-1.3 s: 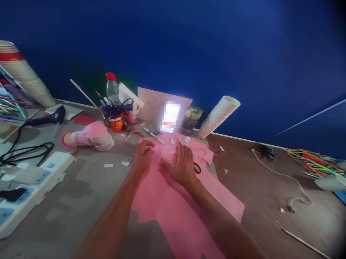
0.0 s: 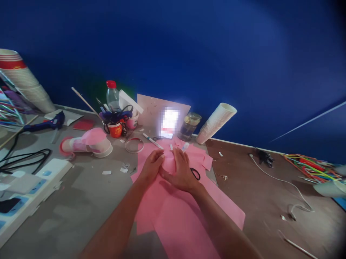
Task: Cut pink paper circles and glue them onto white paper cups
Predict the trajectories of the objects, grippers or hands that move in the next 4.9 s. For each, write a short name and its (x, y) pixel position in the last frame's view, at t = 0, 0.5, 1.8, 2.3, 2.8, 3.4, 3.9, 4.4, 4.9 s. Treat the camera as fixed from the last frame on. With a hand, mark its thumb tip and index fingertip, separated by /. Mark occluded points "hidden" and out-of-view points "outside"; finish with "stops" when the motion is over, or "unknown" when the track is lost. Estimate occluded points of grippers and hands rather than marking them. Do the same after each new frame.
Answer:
left hand: (165, 155)/(165, 151) (165, 157)/(165, 149) (165, 156)/(164, 144) (168, 158)/(167, 145) (168, 158)/(167, 145) (161, 153)/(165, 144) (166, 156)/(169, 151) (167, 157)/(171, 154) (166, 156)/(171, 154)
right hand: (163, 172)/(172, 147) (168, 163)/(171, 151) (167, 166)/(170, 148) (166, 166)/(170, 149) (166, 166)/(170, 150) (167, 166)/(167, 151) (166, 166)/(168, 153) (166, 167)/(169, 149) (165, 170)/(169, 151)

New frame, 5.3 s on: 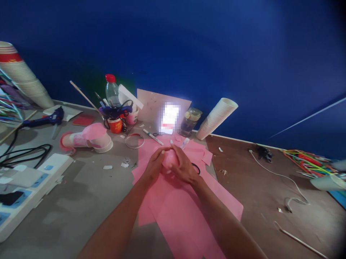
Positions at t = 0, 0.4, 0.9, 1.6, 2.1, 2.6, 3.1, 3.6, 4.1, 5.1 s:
white paper cup: (168, 165) (168, 164) (168, 164) (167, 165) (169, 164) (176, 155) stops
pink paper circle: (170, 158) (170, 156) (169, 157) (168, 159) (172, 157) (183, 149) stops
left hand: (166, 151)/(170, 149) (165, 151)/(167, 147) (164, 151)/(168, 148) (162, 155)/(164, 148) (163, 157)/(163, 148) (173, 158)/(171, 147) (178, 160)/(173, 150) (173, 157)/(174, 152) (172, 157)/(174, 154) (169, 152)/(177, 159)
right hand: (169, 164)/(171, 145) (172, 166)/(171, 148) (168, 165)/(168, 150) (167, 165)/(168, 151) (169, 162)/(174, 146) (184, 146)/(184, 141) (186, 146)/(182, 142) (195, 143)/(179, 143) (187, 145)/(182, 142) (188, 144)/(180, 143)

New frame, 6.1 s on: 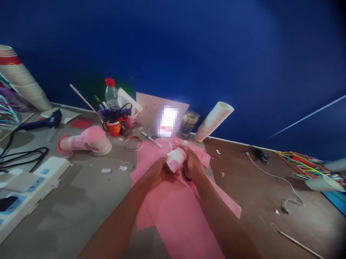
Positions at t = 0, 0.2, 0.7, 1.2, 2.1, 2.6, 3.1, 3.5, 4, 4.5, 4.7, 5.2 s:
white paper cup: (176, 159) (175, 159) (175, 159) (176, 158) (168, 153) (166, 153) (165, 153) (164, 153) (168, 155) (171, 161) stops
pink paper circle: (183, 153) (182, 153) (181, 152) (183, 152) (186, 150) (180, 156) (176, 158) (173, 164) hidden hidden hidden hidden
white and blue glue stick: (185, 143) (185, 143) (185, 143) (185, 143) (185, 143) (185, 143) (185, 143) (185, 143) (189, 139) (196, 146) (189, 150) (182, 152)
left hand: (168, 156)/(176, 160) (167, 155)/(176, 160) (165, 154)/(176, 161) (167, 154)/(176, 161) (160, 152)/(166, 148) (165, 162)/(166, 146) (168, 165)/(167, 148) (169, 162)/(164, 147) (170, 165)/(166, 149) (170, 167)/(170, 155) stops
right hand: (184, 148)/(178, 145) (186, 147)/(179, 145) (184, 148)/(178, 146) (186, 147)/(180, 143) (194, 143)/(183, 143) (184, 147)/(178, 151) (181, 150)/(177, 152) (189, 149)/(186, 150) (184, 151)/(182, 145) (195, 146)/(195, 145) (186, 150)/(189, 151) (178, 156)/(181, 155)

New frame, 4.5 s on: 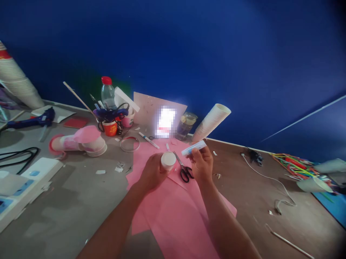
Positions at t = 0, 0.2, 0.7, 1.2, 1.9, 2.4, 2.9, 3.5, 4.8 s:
white and blue glue stick: (194, 148) (187, 152) (180, 155) (176, 156) (174, 157) (175, 157) (171, 163) (167, 166) (167, 166)
right hand: (192, 148)/(193, 146) (184, 152)/(186, 152) (175, 157)/(178, 156) (173, 158)/(173, 155) (173, 159)/(170, 159) (174, 159)/(172, 156) (173, 166)/(167, 161) (170, 169)/(163, 163) (170, 166)/(165, 163)

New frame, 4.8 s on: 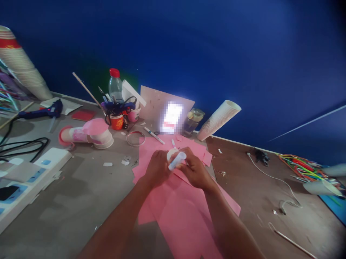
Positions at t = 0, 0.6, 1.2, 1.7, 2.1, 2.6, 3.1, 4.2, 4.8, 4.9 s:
white paper cup: (172, 158) (173, 159) (175, 158) (177, 159) (175, 157) (175, 156) (169, 151) stops
white and blue glue stick: (177, 160) (178, 152) (188, 146) (196, 144) (195, 148) (193, 148) (202, 146) (184, 150) (191, 148) (187, 149)
left hand: (172, 165)/(173, 158) (171, 165)/(174, 157) (169, 164)/(174, 154) (170, 165)/(175, 152) (173, 162)/(173, 150) (172, 162)/(172, 149) (168, 159)/(165, 146) (169, 161)/(169, 149) stops
right hand: (178, 160)/(172, 158) (178, 155)/(174, 148) (188, 147)/(188, 146) (194, 144)/(196, 144) (191, 146)/(194, 148) (188, 148)/(192, 149) (197, 145)/(200, 146) (184, 152)/(182, 145) (191, 150)/(189, 143) (188, 151)/(185, 145)

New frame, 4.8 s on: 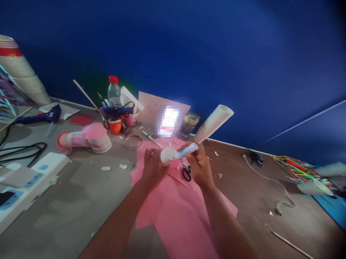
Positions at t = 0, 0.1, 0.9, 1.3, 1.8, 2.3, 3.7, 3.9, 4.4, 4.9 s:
white and blue glue stick: (187, 151) (183, 152) (181, 155) (189, 152) (198, 141) (194, 142) (192, 148) stops
right hand: (187, 153)/(185, 146) (184, 154)/(181, 148) (182, 157)/(176, 152) (189, 154)/(187, 148) (199, 144)/(200, 140) (194, 148)/(195, 145) (194, 153)/(194, 151) (194, 153)/(194, 158) (179, 157)/(180, 161) (178, 156)/(180, 160)

